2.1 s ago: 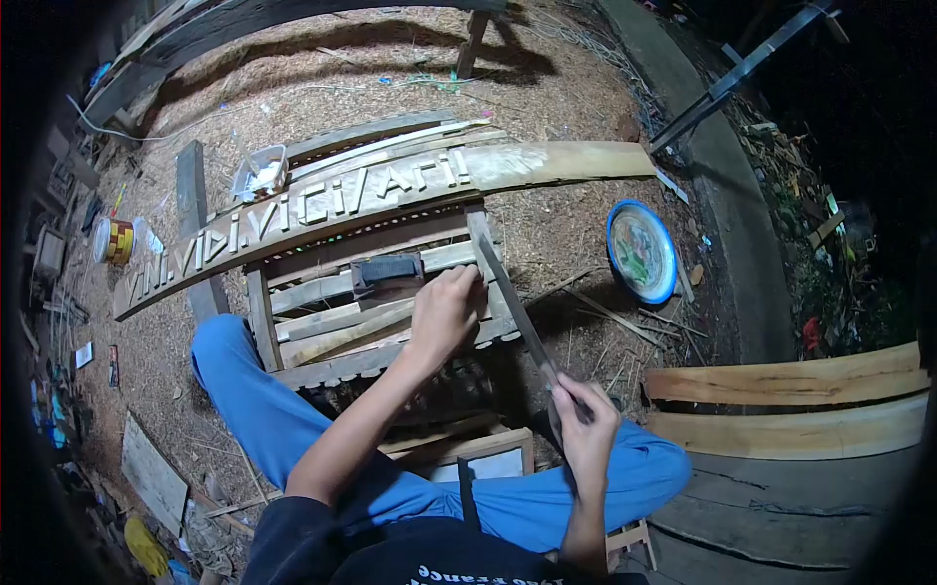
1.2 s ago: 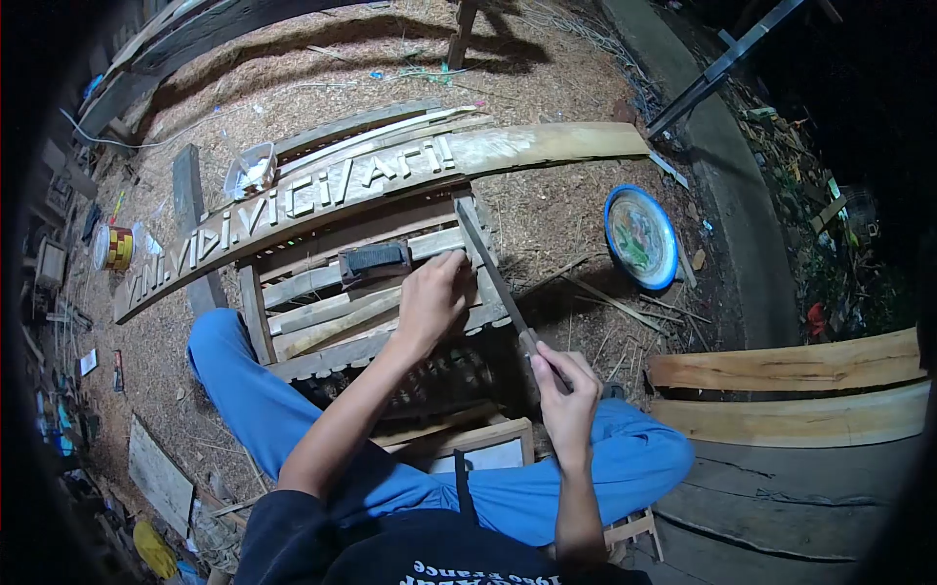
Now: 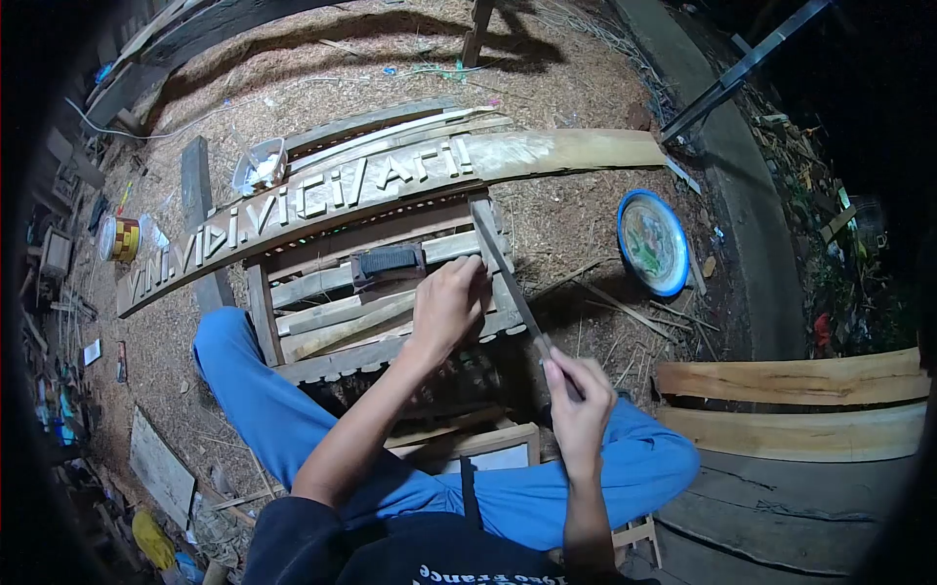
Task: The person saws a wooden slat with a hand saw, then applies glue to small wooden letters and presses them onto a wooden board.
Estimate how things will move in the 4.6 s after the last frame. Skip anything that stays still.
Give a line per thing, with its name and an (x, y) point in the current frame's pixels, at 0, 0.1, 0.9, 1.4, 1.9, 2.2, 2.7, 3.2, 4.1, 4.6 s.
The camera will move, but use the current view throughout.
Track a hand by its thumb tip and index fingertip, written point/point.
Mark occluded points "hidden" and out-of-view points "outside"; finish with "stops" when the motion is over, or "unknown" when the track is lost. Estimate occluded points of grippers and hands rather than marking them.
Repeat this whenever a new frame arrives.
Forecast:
hand saw: (523, 312) (523, 305) (535, 332) (527, 311) (527, 314) (533, 327) (529, 316) (542, 329) (540, 342) (532, 323)
right hand: (553, 362)/(558, 349) (554, 365)/(558, 350) (567, 388)/(573, 372) (557, 367)/(562, 353) (556, 370)/(562, 355) (562, 381)/(568, 368) (562, 371)/(567, 358) (575, 378)/(580, 366) (565, 388)/(571, 372) (565, 379)/(570, 365)

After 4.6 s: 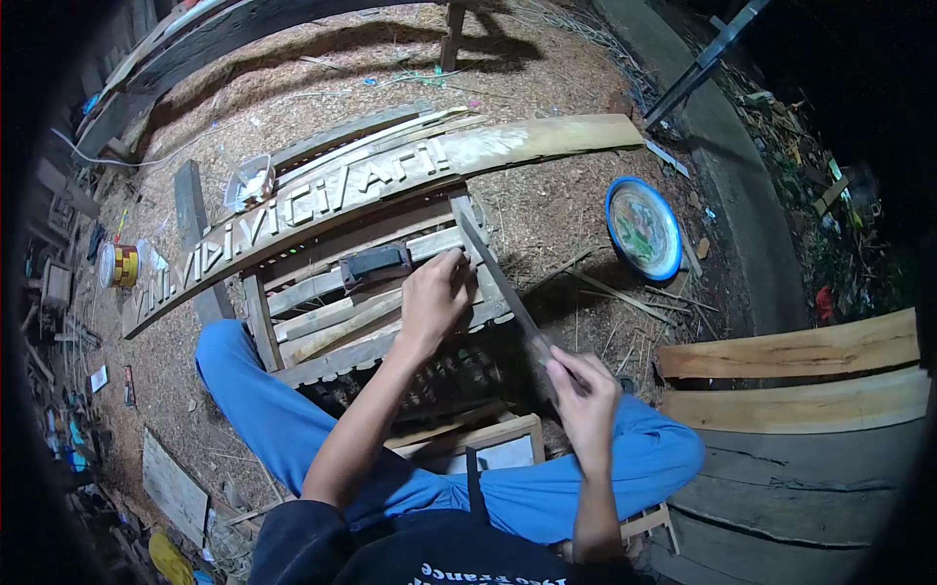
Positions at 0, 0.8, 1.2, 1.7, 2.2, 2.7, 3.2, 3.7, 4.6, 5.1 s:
hand saw: (517, 309) (509, 284) (510, 286) (515, 245) (518, 235) (523, 235) (509, 236) (506, 237) (501, 240) (500, 281)
thin wooden slat: (381, 310) (376, 312) (380, 312) (377, 319) (377, 326) (366, 326) (354, 328) (358, 319) (363, 314) (375, 317)
left hand: (470, 270)/(461, 264) (472, 267)/(460, 262) (476, 269)/(468, 258) (470, 276)/(464, 259) (467, 282)/(471, 276) (452, 303)/(464, 289) (449, 315)/(456, 305) (449, 301)/(457, 285) (453, 287)/(453, 275) (466, 281)/(454, 261)
right hand: (554, 362)/(558, 347) (542, 337)/(551, 308) (547, 344)/(554, 312) (552, 312)/(560, 282) (548, 303)/(559, 275) (552, 314)/(566, 286) (540, 316)/(552, 287) (538, 316)/(551, 287) (534, 319)/(548, 290) (528, 351)/(533, 325)

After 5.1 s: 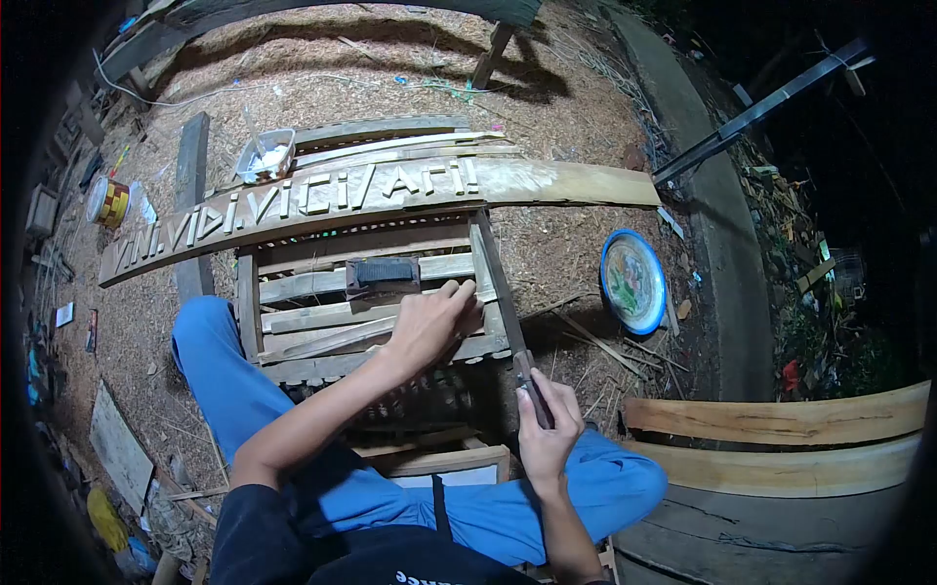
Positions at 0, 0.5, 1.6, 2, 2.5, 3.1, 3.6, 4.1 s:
hand saw: (509, 319) (503, 320) (508, 328) (506, 314) (499, 309) (495, 310) (503, 317) (518, 354)
right hand: (524, 391)/(534, 367) (516, 395)/(527, 369) (528, 399)/(539, 374) (525, 383)/(534, 358) (516, 375)/(524, 346) (514, 381)/(521, 351) (518, 385)/(534, 356) (538, 423)/(549, 396)

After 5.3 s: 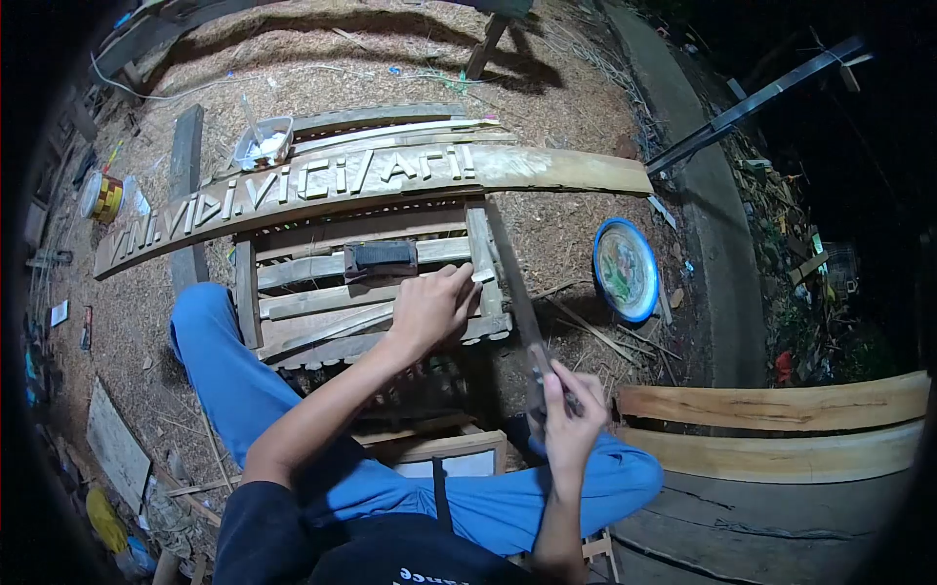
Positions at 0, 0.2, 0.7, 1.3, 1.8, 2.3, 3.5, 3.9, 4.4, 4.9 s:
hand saw: (524, 312) (506, 292) (501, 295) (516, 340) (504, 301) (501, 295) (506, 295) (501, 295) (505, 321) (521, 302)
right hand: (550, 376)/(556, 359) (533, 347)/(538, 334) (524, 349)/(530, 336) (545, 400)/(547, 389) (529, 358)/(534, 345) (527, 352)/(530, 343) (529, 353)/(532, 342) (524, 353)/(525, 343) (522, 378)/(524, 371) (541, 364)/(544, 353)

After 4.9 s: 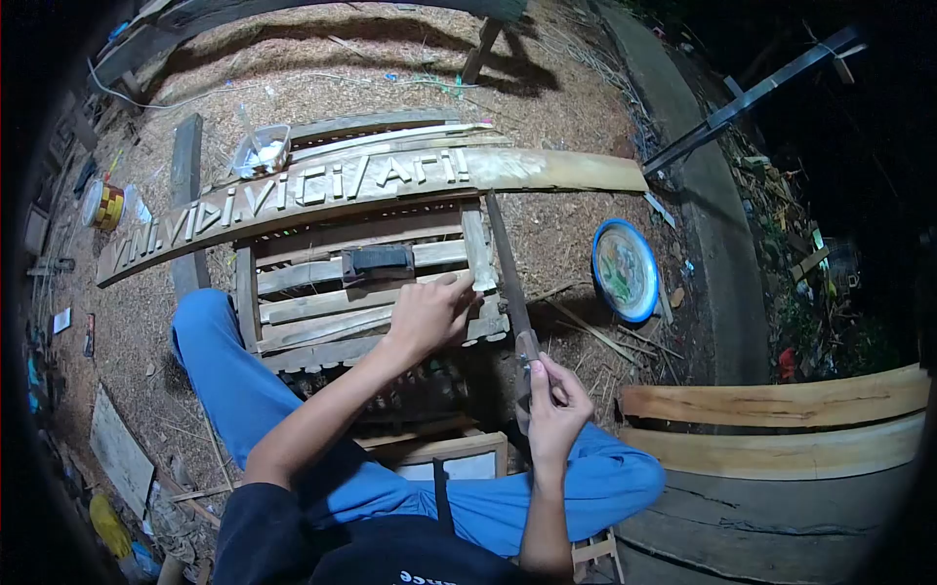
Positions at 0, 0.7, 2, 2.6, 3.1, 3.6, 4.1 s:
hand saw: (517, 303) (501, 304) (499, 299) (506, 342) (519, 319) (505, 310) (501, 313)
left hand: (476, 297)/(465, 285) (469, 308)/(466, 288) (471, 313)/(466, 293) (462, 316)/(465, 283) (477, 311)/(469, 293) stops
right hand: (538, 364)/(540, 353) (519, 356)/(521, 348) (519, 354)/(521, 344) (527, 410)/(528, 400) (539, 382)/(543, 370) (526, 368)/(528, 358) (522, 371)/(523, 362)

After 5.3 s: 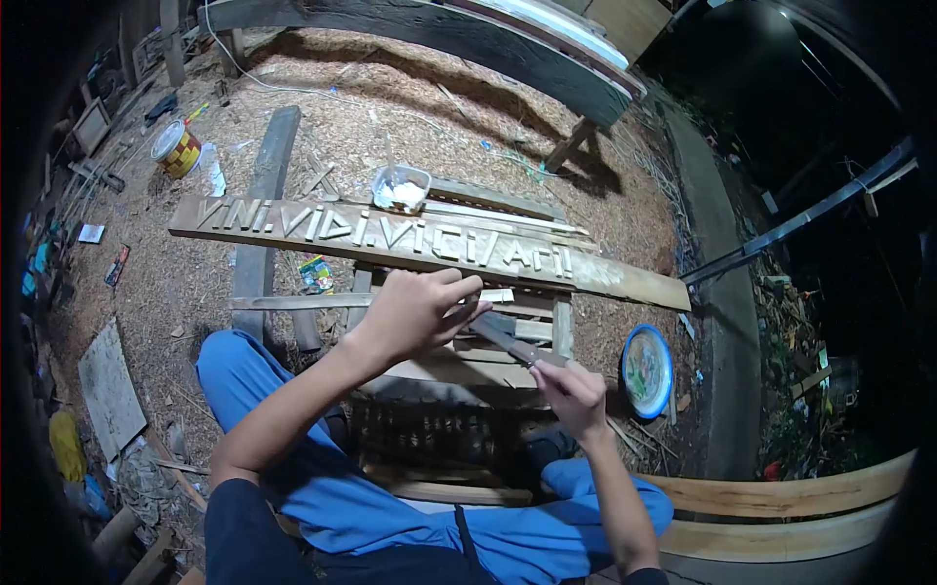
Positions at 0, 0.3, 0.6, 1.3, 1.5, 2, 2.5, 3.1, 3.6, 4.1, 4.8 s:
hand saw: (505, 339) (480, 328) (472, 334) stops
thin wooden slat: (369, 300) (365, 306) (390, 293) (385, 268) (378, 271) (393, 276) (414, 262) (416, 287) (391, 294) (390, 295) (404, 292)
left hand: (478, 305)/(466, 294) (470, 307)/(460, 295) (480, 303)/(474, 292) (475, 294)/(476, 281) (468, 294)/(473, 281) (478, 305)/(482, 293) (509, 305)/(483, 286) (494, 310)/(488, 288) (480, 301)/(474, 284) (476, 296)/(477, 281) (486, 293)/(485, 279)
right hand: (536, 368)/(540, 361) (522, 353)/(522, 349) (519, 322)/(528, 315) (500, 298)/(509, 288) (500, 302)/(506, 289) (506, 313)/(518, 306) (518, 304)/(515, 312) (517, 285)/(513, 315) (508, 273)/(502, 304) (506, 273)/(505, 301) (512, 272)/(509, 300)

